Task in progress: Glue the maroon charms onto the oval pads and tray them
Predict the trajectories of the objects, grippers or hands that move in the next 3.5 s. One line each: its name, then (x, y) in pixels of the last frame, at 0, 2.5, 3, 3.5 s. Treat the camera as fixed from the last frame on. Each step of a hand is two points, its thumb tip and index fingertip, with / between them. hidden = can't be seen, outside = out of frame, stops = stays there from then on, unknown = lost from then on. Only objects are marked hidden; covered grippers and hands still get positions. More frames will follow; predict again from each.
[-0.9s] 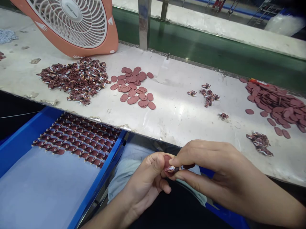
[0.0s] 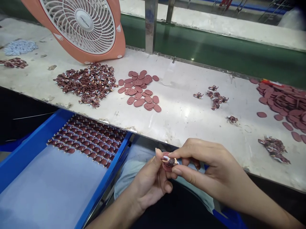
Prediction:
maroon oval pad: (166, 162) (74, 155) (59, 156) (59, 156)
maroon and white charm: (170, 162) (68, 155) (53, 154) (53, 154)
needle-tip glue bottle: hidden hidden (173, 84) (178, 79)
left hand: (159, 149)/(170, 163) (70, 156)/(66, 157) (108, 108)/(110, 108) (133, 104)/(127, 105)

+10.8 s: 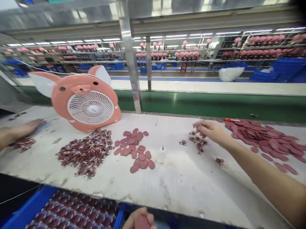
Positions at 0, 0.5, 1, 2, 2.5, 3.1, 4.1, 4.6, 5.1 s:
maroon and white charm: (183, 142) (181, 141) (199, 177) outside outside outside outside outside outside
right hand: (193, 130)/(193, 129) (182, 144)/(181, 140) (198, 171)/(193, 175) outside outside outside outside outside outside

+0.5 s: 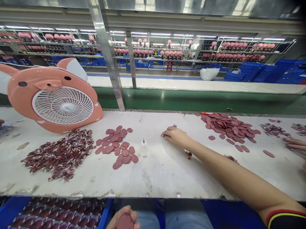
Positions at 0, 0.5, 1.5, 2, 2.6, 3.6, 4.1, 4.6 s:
maroon oval pad: hidden (144, 220) outside outside outside outside outside outside
maroon and white charm: (164, 135) (175, 163) outside outside outside outside outside outside
right hand: (163, 137)/(163, 134) (173, 157)/(170, 162) outside outside outside outside outside outside

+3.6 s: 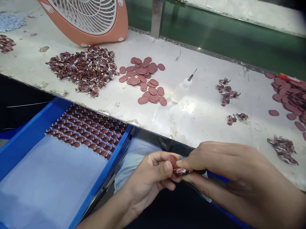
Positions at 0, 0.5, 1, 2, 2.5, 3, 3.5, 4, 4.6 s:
needle-tip glue bottle: (182, 90) (182, 90) (182, 90) (182, 90) (182, 90) (182, 90) (190, 96) (202, 105) (204, 126)
maroon oval pad: (173, 164) (170, 160) (164, 160) (118, 135) (75, 152) (80, 150) stops
maroon and white charm: (181, 170) (178, 164) (169, 162) (111, 139) (70, 153) (74, 151) (75, 146) stops
maroon oval pad: hidden hidden hidden hidden hidden hidden (140, 100) (152, 98) (177, 161)
left hand: (173, 164)/(178, 168) (170, 159)/(175, 159) (158, 157)/(167, 157) (107, 141)/(111, 143) (75, 151)/(73, 153) (79, 149)/(77, 149) (128, 112)/(128, 105) (146, 100)/(147, 104) (181, 158)/(176, 161)
right hand: (189, 172)/(183, 177) (185, 168)/(179, 174) (181, 172)/(169, 160) (130, 164)/(124, 162) unknown

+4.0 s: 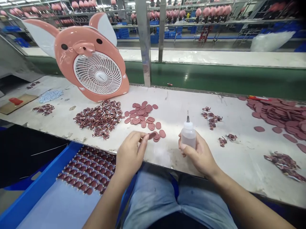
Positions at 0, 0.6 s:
needle-tip glue bottle: (188, 137) (191, 156)
maroon oval pad: (152, 135) (179, 192)
left hand: (147, 138)/(148, 140) (180, 188)/(180, 193)
right hand: (178, 143)/(180, 138) (191, 173)/(186, 155)

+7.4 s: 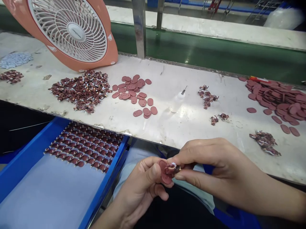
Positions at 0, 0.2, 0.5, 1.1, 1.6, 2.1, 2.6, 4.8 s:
maroon oval pad: (164, 172) (164, 170) (164, 169) (164, 168) (166, 168) (167, 168) (167, 169) (61, 172)
maroon and white charm: (173, 169) (172, 169) (171, 168) (171, 168) (171, 170) (173, 171) (173, 172) (57, 176)
left hand: (158, 164)/(164, 178) (158, 162)/(165, 177) (159, 161)/(166, 172) (160, 159)/(165, 171) (162, 158)/(166, 172) (164, 160)/(167, 175) (164, 161)/(167, 173) (66, 171)/(66, 172)
right hand: (176, 173)/(164, 174) (177, 172)/(165, 173) (177, 171)/(169, 176) (180, 170)/(168, 180) (176, 172)/(174, 181) (179, 174)/(174, 181) (178, 176)/(172, 183) unknown

